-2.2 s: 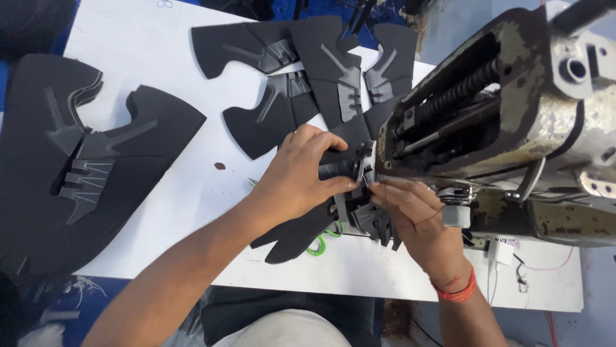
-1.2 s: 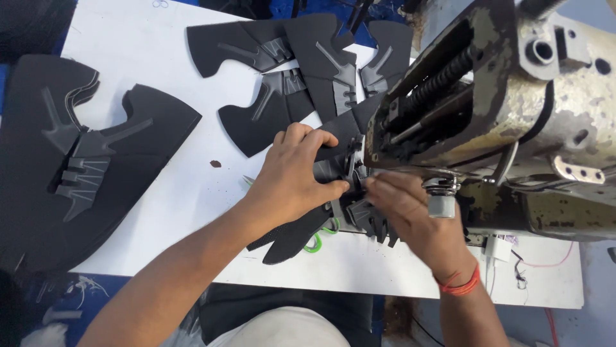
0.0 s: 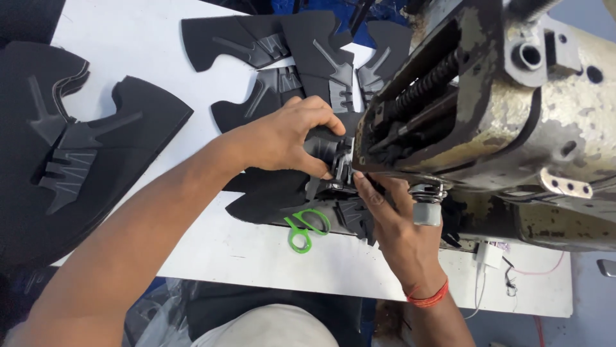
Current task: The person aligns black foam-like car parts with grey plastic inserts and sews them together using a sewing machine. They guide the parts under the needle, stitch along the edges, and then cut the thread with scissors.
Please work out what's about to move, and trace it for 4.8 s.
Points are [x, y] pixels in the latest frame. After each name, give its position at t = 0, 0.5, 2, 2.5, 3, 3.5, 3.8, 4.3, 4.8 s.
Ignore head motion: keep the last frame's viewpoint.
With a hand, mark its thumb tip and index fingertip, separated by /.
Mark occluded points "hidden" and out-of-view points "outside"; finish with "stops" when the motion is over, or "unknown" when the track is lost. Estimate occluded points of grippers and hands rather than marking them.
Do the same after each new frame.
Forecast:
black shoe upper with grey inserts: [318, 164] [320, 170] [316, 159] [317, 155] [317, 151] [325, 172] [306, 186] [304, 193] [317, 160]
left hand: [325, 181]/[339, 134] [329, 163]/[343, 109] [320, 175]/[319, 156] [321, 173]/[321, 150] [323, 176]/[325, 153] [319, 171]/[316, 155] [335, 204]/[339, 200] [336, 208]/[340, 202] [328, 181]/[329, 171]
right hand: [381, 201]/[357, 173] [340, 238]/[340, 227] [373, 193]/[351, 168] [371, 199]/[352, 167] [368, 228]/[371, 188] [407, 224]/[437, 191] [417, 193]/[409, 170] [374, 200]/[350, 179] [379, 209]/[352, 181]

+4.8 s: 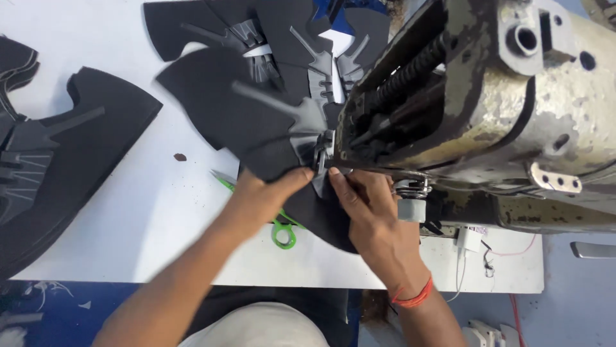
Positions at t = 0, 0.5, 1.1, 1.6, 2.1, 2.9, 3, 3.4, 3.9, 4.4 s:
black shoe upper with grey inserts: [294, 149] [312, 159] [303, 160] [304, 158] [293, 162] [294, 164] [293, 164] [297, 171] [290, 160] [291, 158]
left hand: [306, 171]/[308, 161] [315, 142]/[313, 149] [326, 141]/[326, 136] [305, 172]/[281, 109] [305, 179]/[298, 130] [303, 180]/[297, 130] [303, 178]/[297, 131] [288, 150]/[298, 129] [302, 174]/[303, 134] [308, 180]/[305, 137]
right hand: [359, 198]/[331, 170] [341, 204]/[325, 176] [342, 208]/[321, 182] [342, 194]/[341, 180] [323, 191]/[327, 170] [323, 191]/[319, 177] [324, 195]/[319, 176] [324, 190]/[318, 176] [325, 187]/[323, 177] [323, 193]/[319, 179]

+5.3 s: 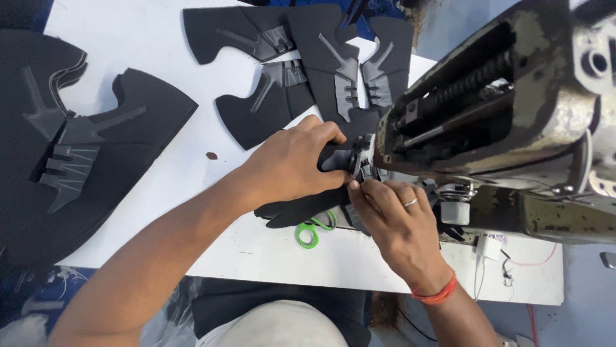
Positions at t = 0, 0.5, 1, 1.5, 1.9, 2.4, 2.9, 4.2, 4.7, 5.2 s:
black shoe upper with grey inserts: [333, 162] [332, 164] [330, 163] [331, 150] [330, 149] [318, 167] [331, 160] [333, 140] [333, 150] [310, 173]
left hand: [343, 182]/[338, 143] [346, 187]/[336, 140] [345, 188]/[335, 140] [342, 181]/[342, 129] [344, 181]/[353, 122] [348, 150]/[345, 117] [340, 183]/[334, 162] [344, 174]/[335, 161] [336, 152]/[317, 141] [357, 201]/[355, 199]
right hand: [366, 206]/[353, 182] [368, 204]/[355, 185] [384, 199]/[368, 178] [391, 196]/[370, 171] [385, 201]/[371, 170] [352, 215]/[315, 215] [425, 202]/[430, 189] [394, 193]/[373, 160] [396, 242]/[416, 206] [428, 186]/[444, 163]

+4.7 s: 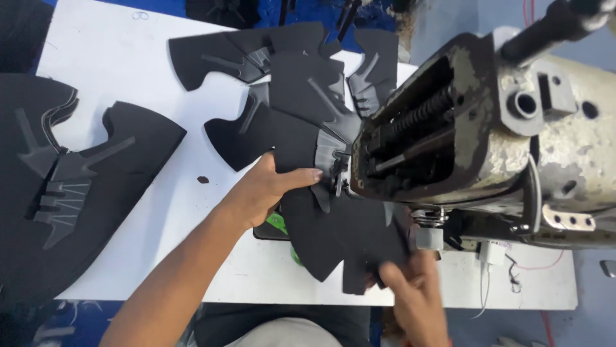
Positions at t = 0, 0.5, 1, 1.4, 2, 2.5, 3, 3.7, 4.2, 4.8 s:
black shoe upper with grey inserts: [322, 169] [300, 194] [309, 173] [333, 170] [332, 170] [331, 170] [331, 172] [276, 132] [294, 143] [294, 143]
left hand: [317, 175]/[302, 163] [342, 223]/[341, 220] [335, 214]/[327, 214] [319, 192]/[318, 166] [351, 211]/[343, 169] [334, 207]/[337, 168] [326, 204]/[337, 159] [314, 191]/[290, 149] [281, 280]/[284, 267] [285, 270]/[284, 263]
right hand: [386, 263]/[407, 223] [416, 202]/[431, 178] [414, 206]/[422, 197] [374, 247]/[378, 226] [385, 237]/[407, 219] [384, 237]/[395, 209] [380, 230]/[393, 205] [436, 199]/[426, 197] [367, 334]/[368, 328] [416, 294]/[411, 287]

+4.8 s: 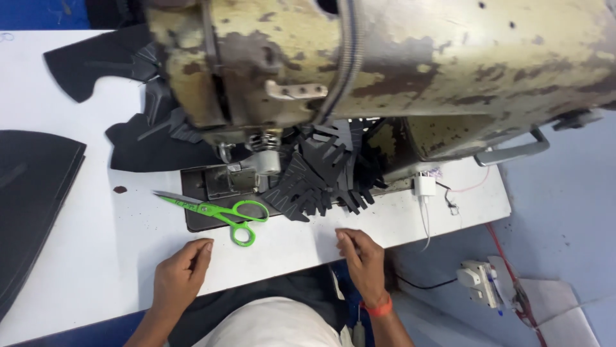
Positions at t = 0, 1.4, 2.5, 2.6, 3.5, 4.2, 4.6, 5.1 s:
black shoe upper with grey inserts: [19, 212] [19, 212] [19, 212] [19, 212] [30, 211] [282, 248] [259, 243] [259, 243]
grey pronged plastic insert: hidden hidden hidden hidden hidden [366, 273] [202, 288] [211, 275]
left hand: [210, 249]/[209, 244] [207, 248]/[206, 240] [129, 263]/[126, 250] outside outside [210, 266]/[215, 214] [192, 271]/[199, 269] [201, 264]/[189, 270]
right hand: [341, 236]/[337, 231] [414, 179]/[428, 166] [313, 159]/[315, 153] [332, 162]/[329, 153] [238, 307]/[236, 299] [365, 273]/[381, 252] [225, 269]/[222, 255] [299, 227]/[298, 204]

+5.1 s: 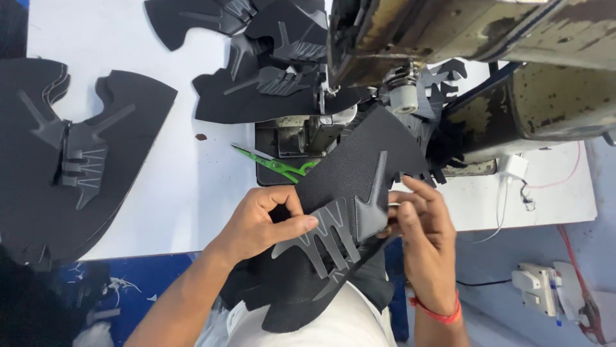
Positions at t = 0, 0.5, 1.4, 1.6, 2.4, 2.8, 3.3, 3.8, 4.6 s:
black shoe upper with grey inserts: [327, 222] [332, 216] [330, 216] [330, 216] [327, 212] [332, 214] [332, 213] [335, 215] [319, 208]
grey pronged plastic insert: [320, 236] [317, 232] [319, 231] [320, 231] [317, 227] [320, 230] [320, 229] [313, 233] [296, 225]
left hand: [312, 224]/[298, 229] [310, 222]/[294, 227] [311, 222]/[292, 227] [312, 219]/[293, 226] [311, 217]/[293, 225] [313, 219]/[295, 225] [313, 221]/[293, 227] [324, 209]/[319, 168] [313, 196]/[301, 196]
right hand: [410, 204]/[408, 182] [383, 206]/[375, 188] [383, 204]/[374, 189] [388, 203]/[372, 190] [381, 203]/[361, 191] [362, 218]/[361, 194] [348, 225]/[363, 201] [349, 228]/[367, 224] [333, 222]/[332, 206]

